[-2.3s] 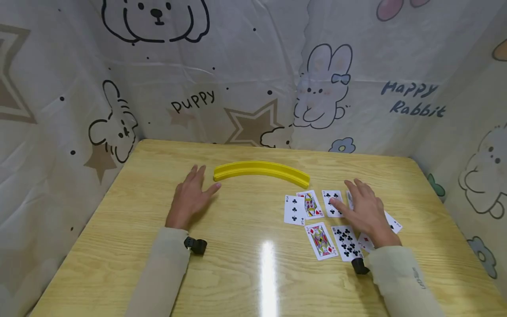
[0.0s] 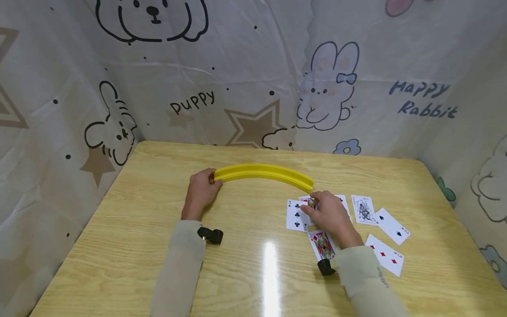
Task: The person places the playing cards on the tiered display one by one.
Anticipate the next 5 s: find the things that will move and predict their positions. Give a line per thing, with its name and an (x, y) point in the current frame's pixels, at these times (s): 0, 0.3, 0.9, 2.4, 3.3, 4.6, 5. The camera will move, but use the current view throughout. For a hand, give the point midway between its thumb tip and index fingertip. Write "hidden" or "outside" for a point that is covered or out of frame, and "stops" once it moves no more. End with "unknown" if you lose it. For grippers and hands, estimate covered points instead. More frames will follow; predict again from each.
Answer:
three of clubs playing card: (297, 216) (297, 215) (297, 216) (293, 208) (283, 192) (262, 173) (254, 168)
right hand: (304, 199) (301, 203) (300, 205) (299, 197) (290, 185) (268, 166) (260, 161)

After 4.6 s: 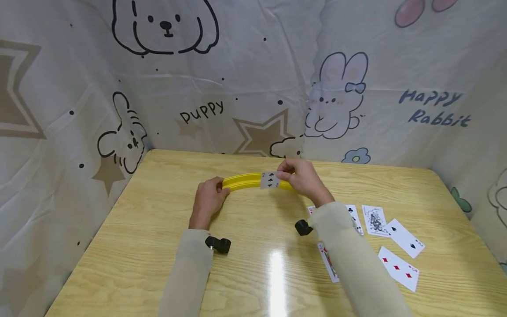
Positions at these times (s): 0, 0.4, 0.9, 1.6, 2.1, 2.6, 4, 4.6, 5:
three of clubs playing card: (270, 180) (262, 176) (251, 172) (239, 169) (235, 170) stops
right hand: (277, 174) (269, 169) (258, 165) (245, 162) (241, 163) (241, 165) (272, 176) (293, 187) (303, 192)

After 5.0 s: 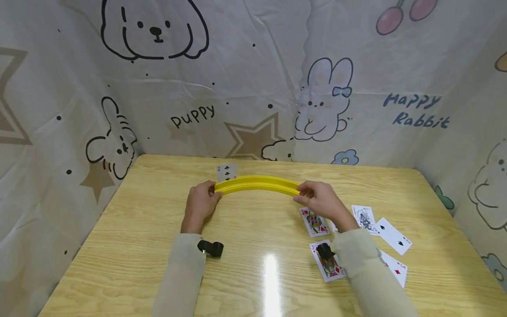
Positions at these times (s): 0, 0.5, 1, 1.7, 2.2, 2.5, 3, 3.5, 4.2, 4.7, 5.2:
queen of hearts playing card: (314, 222) (314, 222) (314, 222) (322, 222) (323, 222) (324, 223) (328, 223) (331, 217) (316, 206) (300, 196) (287, 188)
right hand: (294, 194) (307, 200) (313, 204) (310, 208) (309, 210) (310, 210) (313, 207) (315, 200) (308, 194) (296, 186) (286, 182)

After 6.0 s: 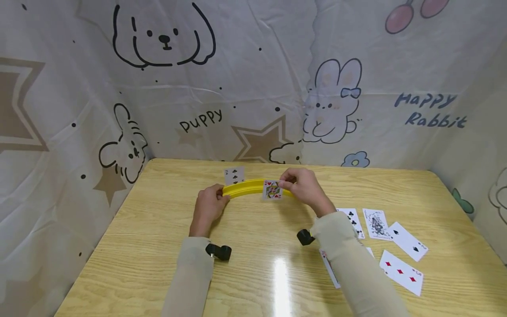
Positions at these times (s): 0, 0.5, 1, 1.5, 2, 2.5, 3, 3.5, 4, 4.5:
queen of hearts playing card: (273, 189) (262, 186) (253, 185) (246, 185) (238, 184) stops
right hand: (278, 183) (267, 179) (259, 179) (252, 178) (244, 178) (242, 180) (242, 181) (242, 180) (252, 179) (263, 184)

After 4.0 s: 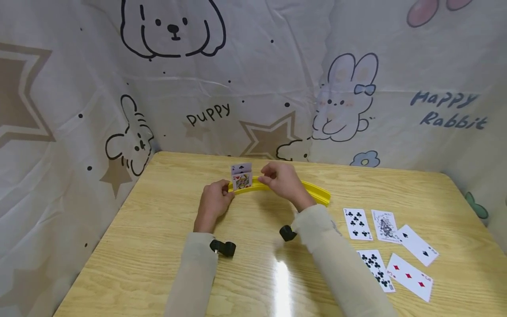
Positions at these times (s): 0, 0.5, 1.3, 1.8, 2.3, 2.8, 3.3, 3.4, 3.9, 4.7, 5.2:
right hand: (259, 176) (271, 182) (289, 195) (300, 204) (310, 213) (321, 223) (330, 232) (332, 233) (338, 242) (339, 251) (341, 251)

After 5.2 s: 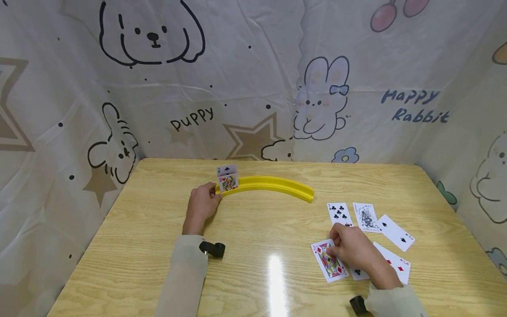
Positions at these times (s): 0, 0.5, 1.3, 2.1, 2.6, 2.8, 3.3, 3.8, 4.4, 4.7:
jack of diamonds playing card: (330, 260) (329, 258) (319, 226) (302, 204) (294, 200) (291, 197) (285, 191) (275, 184) (268, 180) (263, 177)
right hand: (325, 243) (321, 239) (322, 216) (311, 199) (305, 196) (303, 193) (297, 187) (289, 181) (282, 177) (277, 175)

